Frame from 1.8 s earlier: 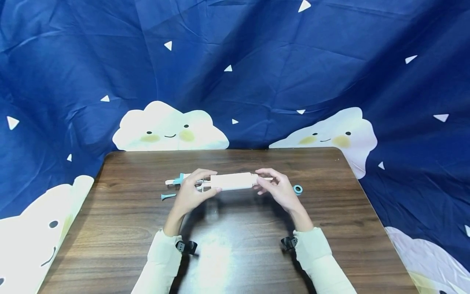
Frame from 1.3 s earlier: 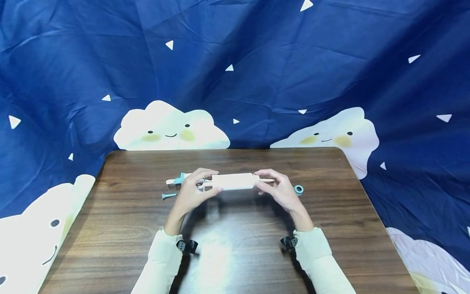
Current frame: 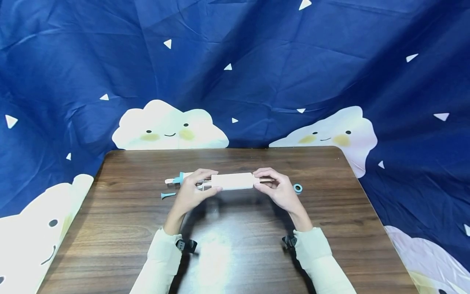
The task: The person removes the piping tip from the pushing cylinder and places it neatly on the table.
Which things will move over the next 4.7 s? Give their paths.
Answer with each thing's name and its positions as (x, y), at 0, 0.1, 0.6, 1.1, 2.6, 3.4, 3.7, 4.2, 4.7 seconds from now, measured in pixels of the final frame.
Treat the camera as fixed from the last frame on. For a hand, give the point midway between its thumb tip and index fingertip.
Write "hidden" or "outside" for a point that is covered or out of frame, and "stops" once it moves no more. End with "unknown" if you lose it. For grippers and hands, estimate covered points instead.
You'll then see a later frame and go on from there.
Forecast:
left hand: (224, 181) (224, 180) (225, 180) (225, 179) (233, 179) (232, 183) (231, 181) (231, 182) (237, 177)

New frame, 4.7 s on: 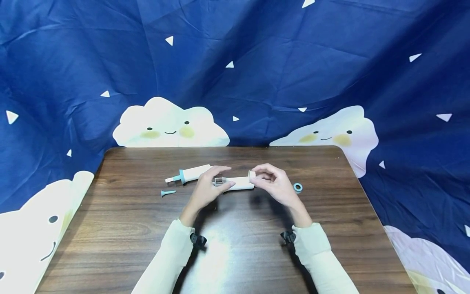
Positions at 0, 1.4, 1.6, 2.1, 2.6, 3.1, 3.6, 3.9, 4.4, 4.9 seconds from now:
pale pink screw ring: (252, 176) (241, 175) (240, 174) (239, 175) (240, 175) (243, 176) (241, 176) stops
pale pink piping tip: (261, 177) (250, 177) (248, 177) (248, 176) (248, 175) (236, 176) (235, 177) stops
right hand: (257, 177) (250, 182) (253, 179) (259, 176) (259, 175) (254, 176) (252, 177) (250, 176) (248, 174) (245, 176)

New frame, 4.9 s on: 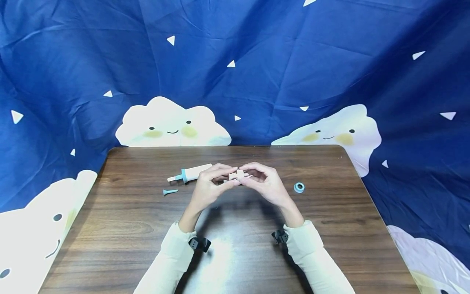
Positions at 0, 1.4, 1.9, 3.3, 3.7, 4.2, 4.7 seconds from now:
pale pink screw ring: (240, 175) (248, 173) (256, 175) (270, 184) (271, 187) (271, 190) (271, 191)
pale pink piping tip: (234, 176) (217, 174) (208, 175) (201, 188) (201, 192) stops
left hand: (242, 177) (221, 171) (210, 174) (201, 186) (201, 190) stops
right hand: (246, 175) (254, 173) (261, 173) (274, 181) (274, 183) (274, 186) (274, 188)

